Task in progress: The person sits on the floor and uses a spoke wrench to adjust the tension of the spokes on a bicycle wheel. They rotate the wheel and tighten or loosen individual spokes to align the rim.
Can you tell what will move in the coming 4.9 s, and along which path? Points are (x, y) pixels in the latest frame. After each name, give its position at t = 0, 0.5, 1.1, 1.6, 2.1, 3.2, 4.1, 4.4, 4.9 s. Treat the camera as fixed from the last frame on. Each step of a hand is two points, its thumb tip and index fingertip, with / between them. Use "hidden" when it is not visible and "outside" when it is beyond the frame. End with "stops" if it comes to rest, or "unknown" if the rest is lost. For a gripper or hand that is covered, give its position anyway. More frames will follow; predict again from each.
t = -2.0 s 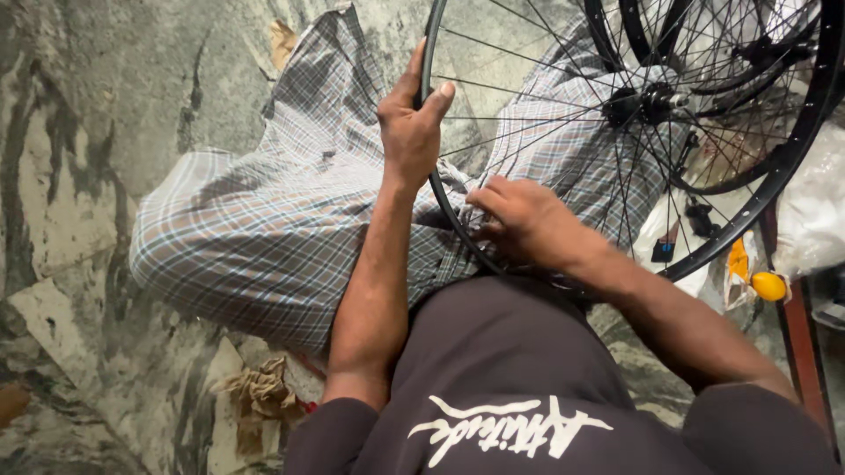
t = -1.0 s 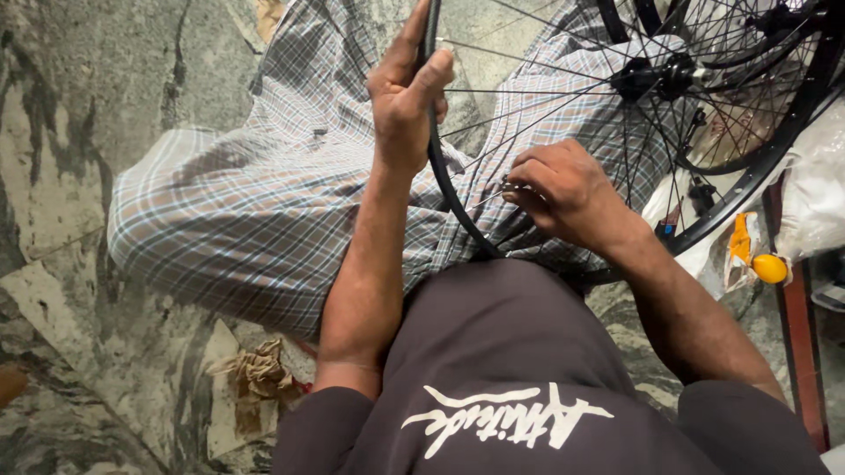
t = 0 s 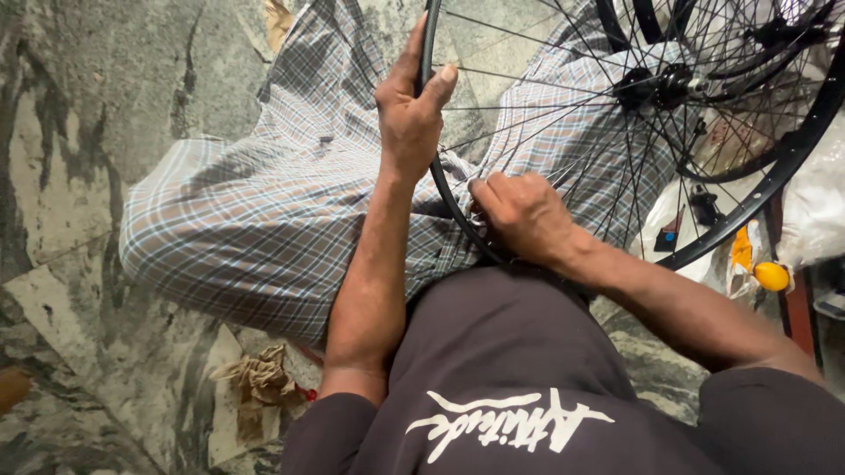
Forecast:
black spoked bicycle wheel: (642, 90) (640, 89) (652, 97) (647, 94) (652, 100) (657, 105) stops
small round metal spoke wrench: (477, 206) (481, 220) (459, 177) (475, 197) (478, 206) (492, 207) (471, 210) stops
left hand: (450, 72)/(423, 20) (451, 74)/(424, 20) (453, 77)/(415, 15) (437, 68)/(419, 22) (461, 74)/(439, 18) (467, 76)/(442, 20) (459, 78)/(436, 26) stops
right hand: (480, 201)/(481, 193) (486, 226)/(482, 210) (476, 189)/(471, 179) (481, 212)/(464, 191) (490, 227)/(494, 213) (495, 230)/(496, 217) (483, 197)/(486, 194) (492, 224)/(469, 201) (479, 201)/(485, 198)

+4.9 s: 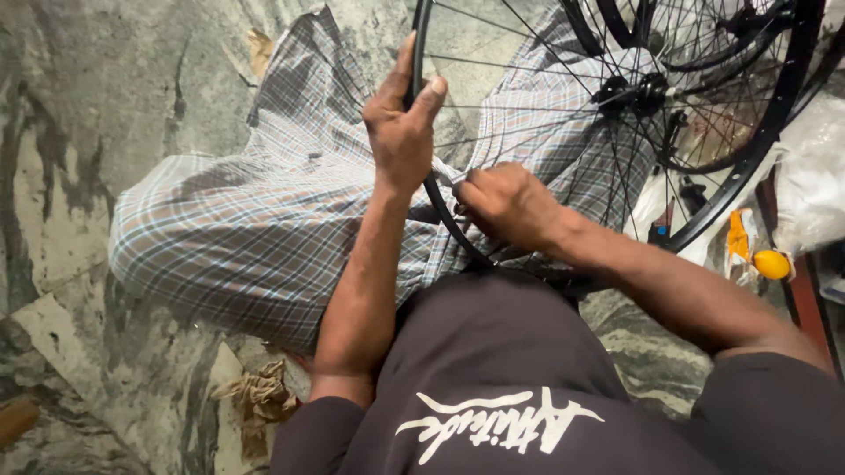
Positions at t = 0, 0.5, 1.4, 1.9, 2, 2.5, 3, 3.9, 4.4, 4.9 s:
small round metal spoke wrench: (461, 207) (476, 215) (461, 217) (485, 189) (480, 184) (465, 211) (464, 209) (463, 197) (459, 201) (482, 199)
left hand: (439, 86)/(412, 38) (443, 84)/(415, 39) (442, 82)/(418, 34) (428, 81)/(401, 39) (425, 86)/(401, 51) (432, 93)/(407, 57) (438, 90)/(413, 49) (439, 71)/(417, 16) (434, 69)/(411, 19) (434, 72)/(413, 22)
right hand: (469, 201)/(474, 198) (472, 220)/(467, 212) (475, 218)/(475, 209) (493, 203)/(494, 191) (498, 200)/(478, 185) (474, 201)/(468, 193) (478, 217)/(464, 203) (478, 188)/(468, 176) (474, 211)/(473, 193) (468, 205)/(464, 182)

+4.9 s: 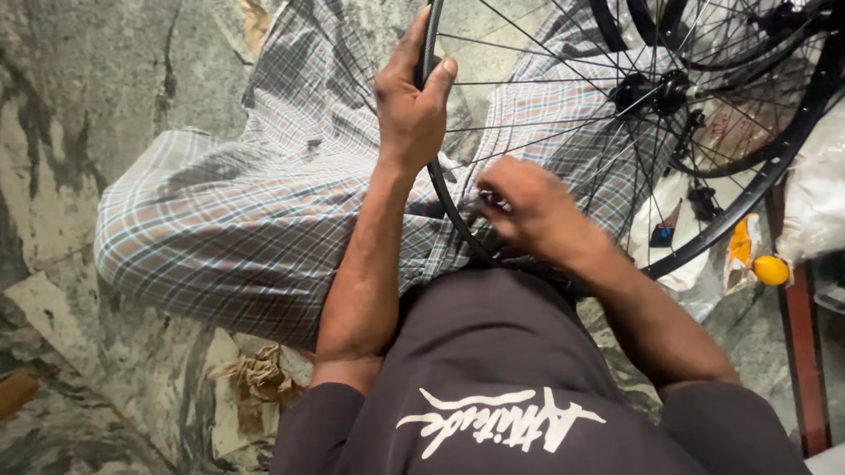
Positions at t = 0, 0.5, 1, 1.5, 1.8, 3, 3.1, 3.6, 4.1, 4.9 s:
black spoked bicycle wheel: (644, 94) (643, 90) (634, 89) (631, 82) (634, 84) (647, 100) (645, 100) (646, 101) (644, 103) (642, 95)
small round metal spoke wrench: (490, 199) (467, 201) (475, 194) (475, 199) (475, 197) (474, 193) (474, 193) (453, 192) (456, 194) (473, 199)
left hand: (447, 64)/(427, 9) (450, 59)/(424, 2) (444, 60)/(417, 2) (440, 57)/outside (443, 59)/outside (409, 42)/(415, 10) (410, 43)/(410, 12) (439, 68)/(422, 17) (445, 67)/(427, 19) (443, 56)/(416, 4)
right hand: (475, 205)/(472, 181) (483, 216)/(479, 199) (473, 202)/(483, 188) (461, 199)/(475, 184) (469, 196)/(478, 184) (484, 201)/(481, 187) (484, 204)/(470, 184) (467, 198)/(459, 175) (454, 212)/(456, 200) (465, 216)/(456, 190)

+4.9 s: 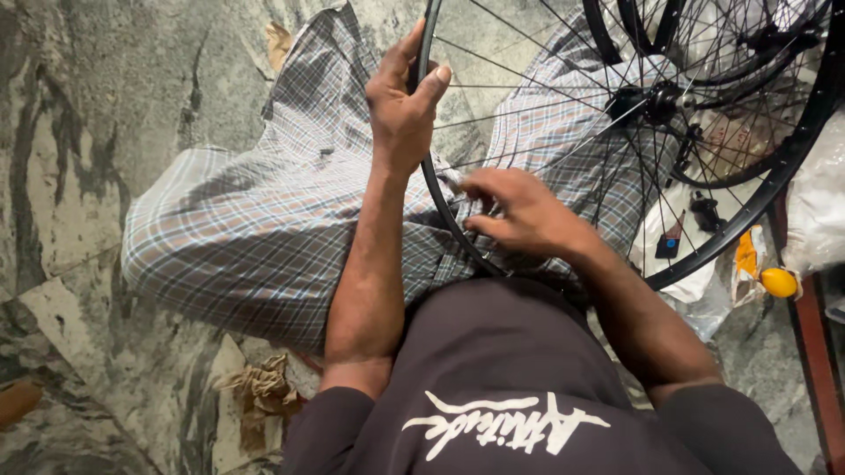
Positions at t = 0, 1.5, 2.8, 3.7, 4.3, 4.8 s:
black spoked bicycle wheel: (639, 106) (636, 101) (633, 100) (623, 90) (629, 98) (627, 111)
small round metal spoke wrench: (475, 206) (464, 201) (479, 191) (469, 195) (470, 206) (471, 231)
left hand: (447, 67)/(421, 18) (452, 67)/(423, 10) (444, 67)/(418, 13) (450, 68)/(418, 12) (448, 75)/(419, 21) (431, 65)/(404, 16)
right hand: (467, 222)/(459, 197) (479, 199)/(467, 175) (479, 203)/(491, 188) (458, 203)/(471, 192) (467, 215)/(471, 199) (487, 242)/(486, 229)

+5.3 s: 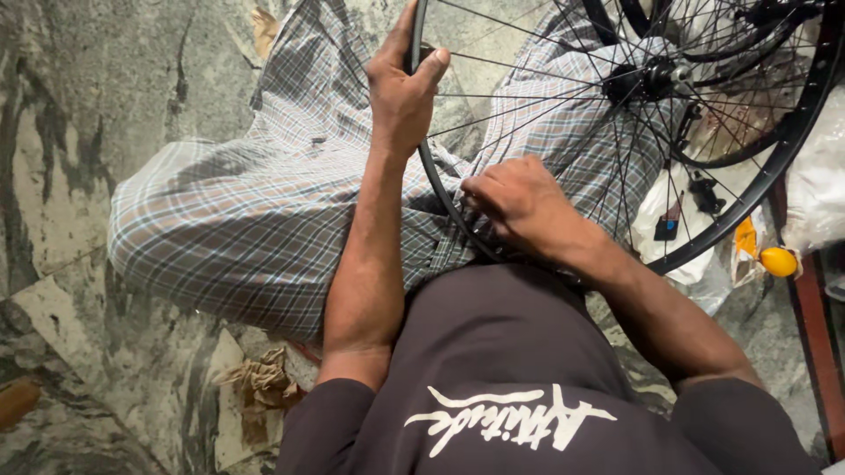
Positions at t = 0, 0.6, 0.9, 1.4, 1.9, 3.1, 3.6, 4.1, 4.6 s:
black spoked bicycle wheel: (636, 84) (636, 81) (634, 83) (635, 81) (641, 88) (656, 96) stops
small round metal spoke wrench: (470, 203) (465, 199) (472, 203) (480, 209) (471, 207) (460, 173) (460, 178) (464, 180) (455, 183)
left hand: (445, 54)/outside (442, 52)/outside (446, 52)/outside (448, 53)/outside (447, 58)/(424, 1) (442, 57)/(426, 10) (402, 39)/(421, 12) (391, 45)/(418, 19) (395, 46)/(414, 17)
right hand: (489, 208)/(470, 187) (478, 205)/(472, 198) (485, 195)/(475, 182) (486, 214)/(480, 192) (479, 203)/(474, 189) (471, 177)/(455, 165) (464, 194)/(453, 154) (461, 198)/(454, 164) (467, 188)/(466, 172)

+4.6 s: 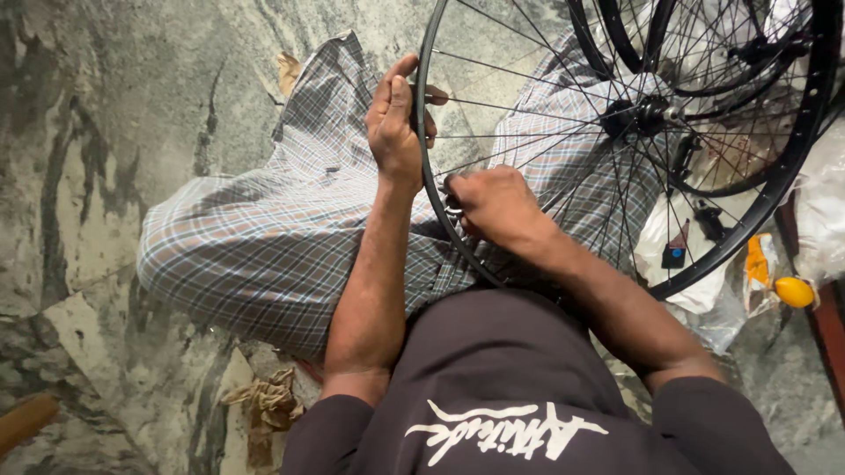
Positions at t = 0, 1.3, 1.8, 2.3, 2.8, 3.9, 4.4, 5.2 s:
small round metal spoke wrench: (453, 202) (475, 195) (449, 186) (474, 212) (462, 217) stops
left hand: (394, 78)/(411, 54) (431, 82)/(418, 51) (434, 86)/(424, 65) (440, 88)/(420, 44) (443, 93)/(420, 45) (394, 66)/(419, 43) (448, 88)/(418, 37) (440, 85)/(422, 55)
right hand: (465, 207)/(463, 191) (478, 201)/(479, 192) (465, 195)/(462, 187) (469, 228)/(469, 216) (483, 219)/(483, 204) (476, 231)/(459, 203) (489, 227)/(488, 202) (473, 234)/(458, 206)

